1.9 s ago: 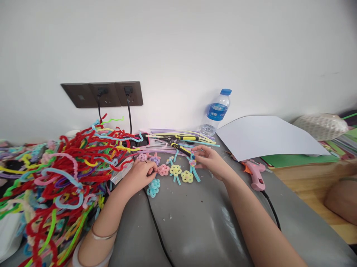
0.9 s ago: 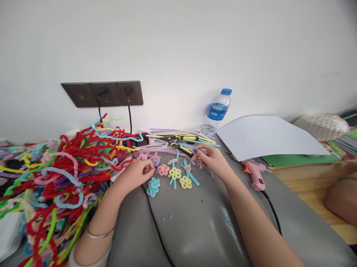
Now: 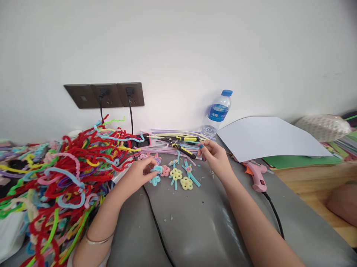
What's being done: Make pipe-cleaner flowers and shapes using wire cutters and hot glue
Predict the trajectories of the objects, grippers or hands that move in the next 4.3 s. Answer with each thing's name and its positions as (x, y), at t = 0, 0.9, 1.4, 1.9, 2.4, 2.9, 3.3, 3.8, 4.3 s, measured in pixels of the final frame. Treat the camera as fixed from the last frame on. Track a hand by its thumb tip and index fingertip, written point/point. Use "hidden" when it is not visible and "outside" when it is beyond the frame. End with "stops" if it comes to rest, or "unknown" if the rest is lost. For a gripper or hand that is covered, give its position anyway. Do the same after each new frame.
blue pipe-cleaner flower: (158, 170) (188, 153) (172, 187) (170, 195) (155, 178) (162, 194) (167, 190) (166, 203) (169, 203)
blue pipe-cleaner flower: (155, 180) (154, 167) (166, 195) (164, 198) hidden hidden hidden hidden hidden
left hand: (158, 173)/(156, 171) (159, 156)/(158, 159) (179, 172)/(179, 186) (182, 179)/(175, 198) (160, 163)/(159, 178) (171, 180)/(164, 192) (175, 191)/(173, 195) (178, 194)/(172, 199) (175, 195)/(178, 197)
right hand: (199, 145)/(199, 147) (188, 150)/(189, 151) (175, 173)/(177, 178) (196, 146)/(194, 148) (196, 148)/(193, 149) (194, 157)/(188, 153) (195, 153)/(192, 149) stops

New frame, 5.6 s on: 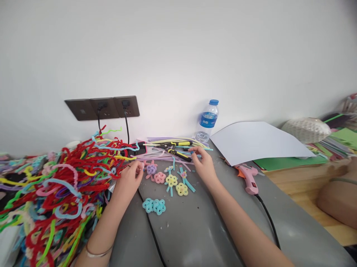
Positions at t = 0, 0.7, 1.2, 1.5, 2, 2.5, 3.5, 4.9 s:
blue pipe-cleaner flower: (159, 207) (159, 207) (159, 207) (159, 207) (159, 207) (159, 207) (159, 207) (156, 200)
left hand: (140, 170)/(142, 171) (142, 179)/(142, 179) (149, 184)/(152, 186) (148, 185)/(151, 187) (148, 183)/(150, 187) (140, 168)/(142, 169) (144, 170)/(146, 163) (155, 206)/(155, 200)
right hand: (193, 153)/(189, 152) (192, 154)/(188, 152) (192, 154)/(188, 152) (196, 152)/(191, 150) (187, 159)/(186, 161) (186, 158)/(186, 160) (194, 147)/(196, 149) (204, 147)/(205, 147)

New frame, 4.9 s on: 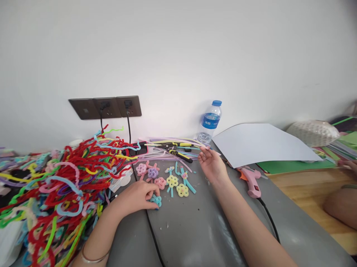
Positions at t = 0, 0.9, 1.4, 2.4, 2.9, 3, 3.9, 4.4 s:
pale yellow pipe cleaner: hidden hidden hidden (203, 139) (206, 130) (211, 113) (182, 146) (183, 148)
bunch of pale yellow pipe cleaners: (178, 142) (178, 142) (179, 140) (195, 137) (199, 132) (199, 120) (185, 140) (185, 147)
left hand: (156, 206)/(155, 200) (170, 141)/(168, 138) (167, 137)/(167, 135) (183, 144)/(184, 140) (186, 132)/(188, 132) (184, 124)/(186, 123) (169, 141)/(170, 145) (171, 150)/(171, 149)
right hand: (206, 148)/(207, 148) (206, 148)/(206, 147) (201, 148)/(201, 145) (198, 148)/(198, 145) (197, 148)/(197, 146) (197, 149)/(197, 146) (198, 149)/(198, 145) (201, 148)/(202, 143)

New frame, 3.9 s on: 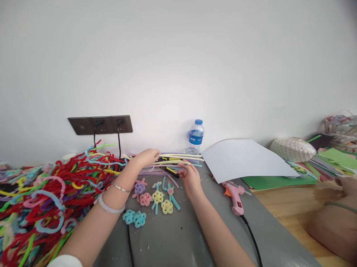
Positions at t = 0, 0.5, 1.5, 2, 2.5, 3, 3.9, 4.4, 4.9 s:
pale yellow pipe cleaner: (170, 161) (171, 163) (169, 172) (172, 174) (169, 187) (162, 186) (163, 182) (167, 185) (166, 184)
bunch of pale yellow pipe cleaners: (173, 156) (174, 162) (156, 165) stops
left hand: (158, 156)/(159, 160) (160, 165)/(160, 164) (164, 185)/(166, 192) (153, 179)/(150, 186) (144, 176)/(143, 182) (145, 180)/(146, 177) (140, 175)/(139, 174) (149, 181)/(150, 177) (148, 180)/(149, 179)
right hand: (183, 164)/(184, 161) (185, 164)/(188, 158) (166, 171)/(165, 177) (162, 174)/(162, 179) (150, 187)/(151, 189) (153, 187)/(155, 188) (156, 181)/(157, 181) (154, 183)/(156, 183) (153, 183)/(156, 184)

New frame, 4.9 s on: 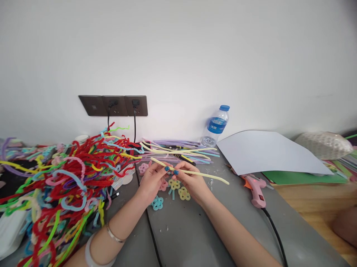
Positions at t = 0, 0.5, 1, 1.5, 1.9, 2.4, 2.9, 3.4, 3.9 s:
pale yellow pipe cleaner: (189, 172) (192, 174) (191, 180) (190, 180) (190, 180) (189, 180) (189, 176) (189, 164) (183, 167)
right hand: (174, 170)/(176, 171) (175, 171)/(177, 174) (173, 174)/(178, 178) (174, 174)/(178, 179) (172, 175)/(176, 179) (172, 174)/(175, 179) (173, 173)/(176, 178) (183, 164)/(186, 167) (183, 164)/(186, 167)

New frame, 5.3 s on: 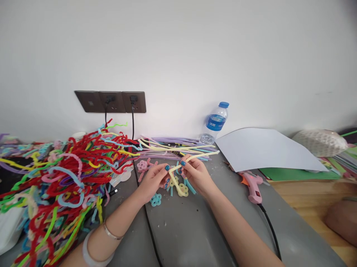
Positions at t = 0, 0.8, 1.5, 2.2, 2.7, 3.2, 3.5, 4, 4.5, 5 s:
pale yellow pipe cleaner: (182, 165) (182, 164) (188, 170) (188, 175) (184, 165) (182, 162) (182, 162) (176, 173) (175, 174) (180, 166)
left hand: (170, 166)/(168, 177) (175, 171)/(171, 178) (172, 171)/(168, 179) (169, 165)/(165, 175) (174, 169)/(170, 174) (167, 163)/(161, 166) (166, 164)/(161, 166) (169, 169)/(168, 180) (177, 177)/(178, 187) (175, 174)/(176, 177)
right hand: (181, 160)/(182, 164) (183, 161)/(184, 162) (176, 170)/(179, 172) (172, 172)/(174, 175) (177, 166)/(177, 169) (183, 161)/(185, 164) (185, 160)/(185, 163) (183, 167)/(183, 169) (178, 168)/(176, 167) (178, 165)/(179, 167)

